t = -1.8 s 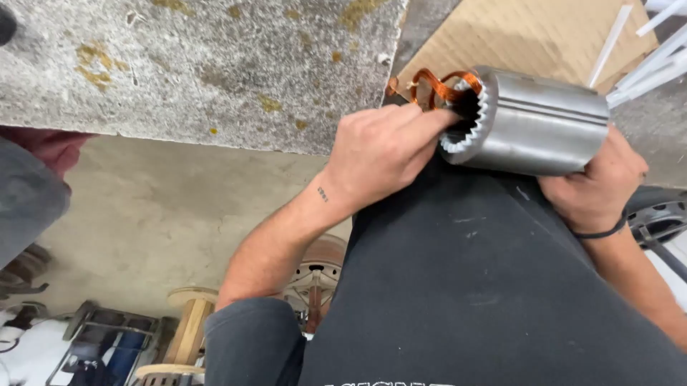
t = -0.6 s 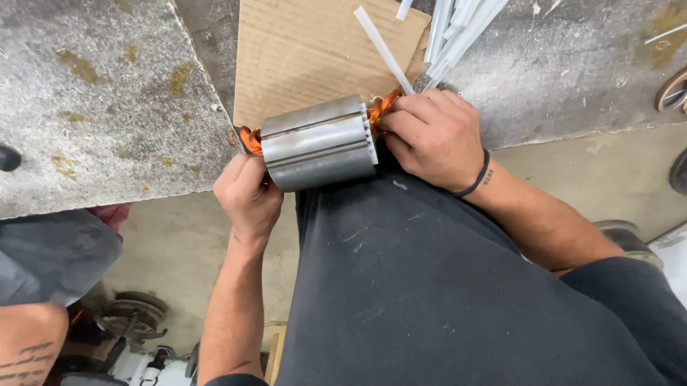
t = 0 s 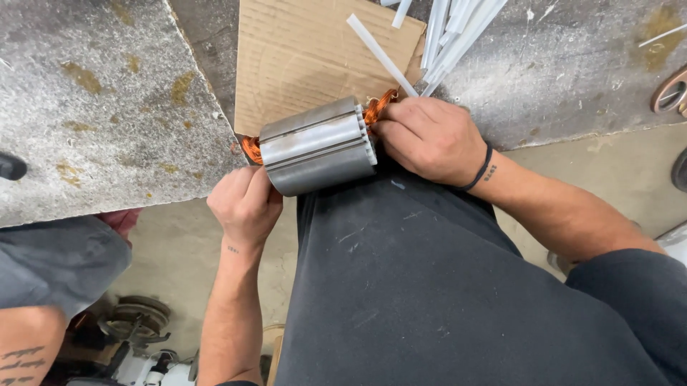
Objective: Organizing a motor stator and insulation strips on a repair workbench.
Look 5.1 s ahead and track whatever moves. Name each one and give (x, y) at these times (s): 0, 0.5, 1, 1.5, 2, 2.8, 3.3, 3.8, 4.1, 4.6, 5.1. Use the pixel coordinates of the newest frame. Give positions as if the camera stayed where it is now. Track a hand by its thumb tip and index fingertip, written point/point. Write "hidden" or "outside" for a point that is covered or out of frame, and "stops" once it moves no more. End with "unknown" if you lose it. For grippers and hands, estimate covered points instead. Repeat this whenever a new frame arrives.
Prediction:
translucent white insulation strip: (382, 56) (382, 56) (382, 56) (382, 56) (382, 56) (382, 56) (346, 39) (400, 122) hidden hidden hidden
left hand: (258, 175)/(271, 178) (258, 161)/(266, 165) (250, 175)/(263, 184) (254, 183)/(266, 185) (294, 205)/(263, 202) (299, 191)/(273, 191) (298, 193)/(271, 191) (304, 192)/(282, 175) (302, 197)/(270, 197) stops
right hand: (379, 130)/(382, 126) (376, 130)/(377, 130) (373, 133)/(389, 135) (381, 136)/(380, 132) (383, 143)/(382, 136) (401, 93)/(393, 101) (362, 35)/(375, 44) (413, 118)/(399, 111) (390, 126)/(391, 123) (380, 130)/(389, 131) (377, 132)/(393, 139)

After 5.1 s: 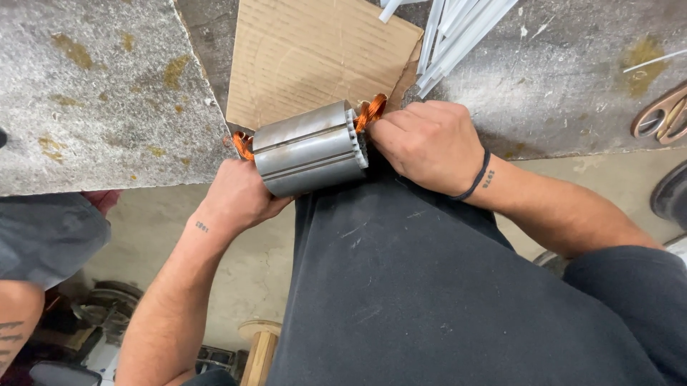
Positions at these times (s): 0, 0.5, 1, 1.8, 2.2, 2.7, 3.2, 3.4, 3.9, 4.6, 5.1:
steel motor stator with copper windings: (309, 149) (309, 148) (308, 147) (305, 150) (307, 157) (313, 155) (309, 157) (310, 154) (309, 157) (313, 154) (306, 165)
left hand: (292, 192)/(263, 190) (294, 193)/(264, 189) (293, 181)/(272, 195) (355, 167)/(316, 111) (354, 167)/(319, 118) (355, 164)/(321, 120) (347, 163)/(314, 122) (347, 166)/(311, 122) (348, 164)/(316, 123) (350, 163)/(315, 123) (344, 167)/(312, 123)
right hand: (372, 129)/(387, 138) (375, 126)/(390, 136) (376, 137)/(378, 133) (375, 131)/(372, 131) (376, 128)/(386, 133) (380, 130)/(369, 130) (372, 130)/(366, 130) (388, 126)/(374, 126) (373, 133)/(376, 130) (382, 105)/(388, 102) (385, 143)/(406, 133)

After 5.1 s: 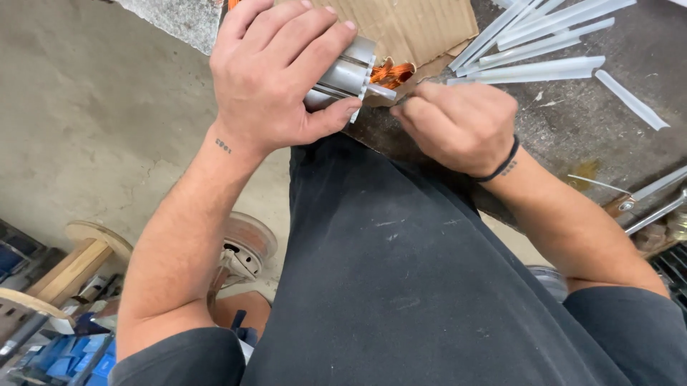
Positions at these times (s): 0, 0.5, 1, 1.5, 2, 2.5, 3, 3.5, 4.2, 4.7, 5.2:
steel motor stator with copper windings: (317, 68) (315, 69) (313, 68) (310, 69) (306, 73) (306, 72) (305, 70) (300, 69) (319, 79) stops
left hand: (362, 95)/(348, 29) (360, 95)/(344, 33) (359, 88)/(341, 31) (351, 92)/(336, 36) (345, 101)/(332, 37) (342, 100)/(329, 38) (342, 96)/(327, 39) (332, 93)/(325, 35) (225, 49)/(244, 44) (219, 57)/(234, 44) (228, 64)/(242, 49)
right hand: (395, 106)/(415, 111) (395, 98)/(370, 94) (372, 92)/(376, 95) (372, 85)/(381, 88) (371, 84)/(376, 91) (373, 82)/(380, 88) (366, 92)/(372, 94) (375, 91)/(368, 93) (352, 108)/(375, 101) (361, 108)/(384, 96) (347, 113)/(377, 101)

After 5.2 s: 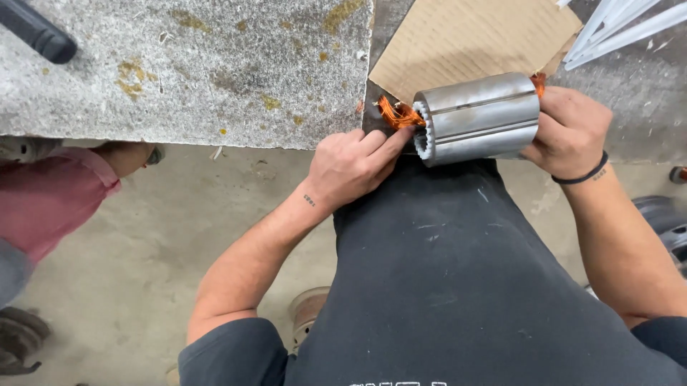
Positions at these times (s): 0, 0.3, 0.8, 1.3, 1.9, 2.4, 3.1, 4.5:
steel motor stator with copper windings: (477, 119) (479, 114) (481, 115) (495, 103) (481, 104) (505, 97) (483, 61) (480, 59)
left hand: (398, 146)/(409, 128) (394, 145)/(413, 125) (462, 149)/(451, 144) (461, 121)/(445, 126) (419, 100)/(422, 90) (444, 76)/(439, 87) (408, 60)/(424, 54) (402, 62)/(416, 55)
right hand: (512, 133)/(523, 114) (515, 126)/(524, 106) (518, 142)/(521, 132) (544, 100)/(547, 122) (541, 91)/(528, 52) (565, 70)/(554, 58) (549, 36)/(549, 41) (548, 38)/(558, 35)

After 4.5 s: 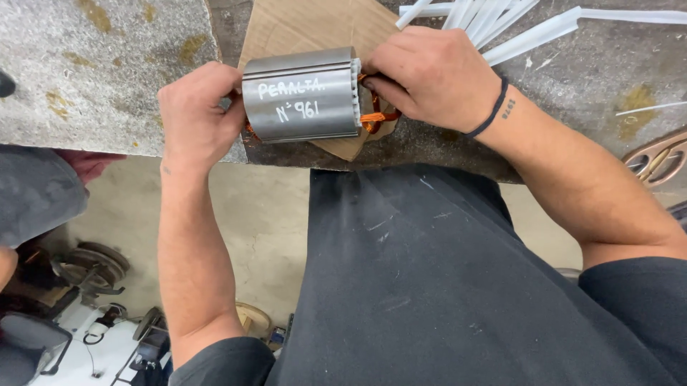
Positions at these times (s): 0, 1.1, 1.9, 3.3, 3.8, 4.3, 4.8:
left hand: (231, 99)/(241, 93) (233, 103)/(247, 91) (232, 89)/(245, 91) (231, 96)/(246, 88) (232, 98)/(238, 97) (228, 78)/(241, 89) (237, 88)/(227, 109)
right hand: (368, 73)/(377, 71) (386, 72)/(379, 68) (374, 74)/(373, 71) (367, 75)/(371, 73) (385, 69)/(375, 72) (386, 70)/(387, 69) (385, 74)/(382, 72)

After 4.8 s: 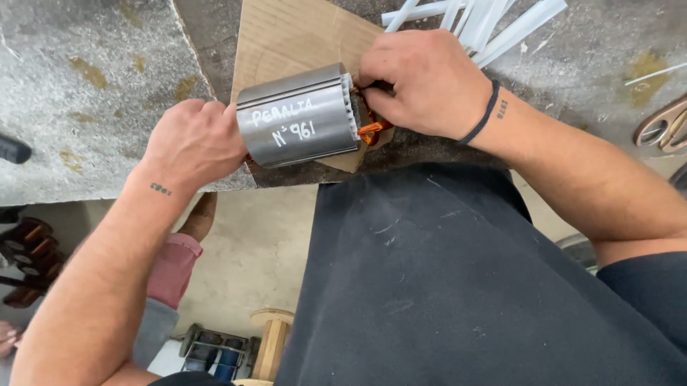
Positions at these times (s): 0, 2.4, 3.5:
translucent white insulation strip: (401, 15) (375, 33) hidden
left hand: (230, 121)/(225, 142) (234, 142)/(229, 139) (237, 137)/(227, 143)
right hand: (372, 87)/(370, 85) (390, 10)/(417, 30) (353, 90)/(352, 89)

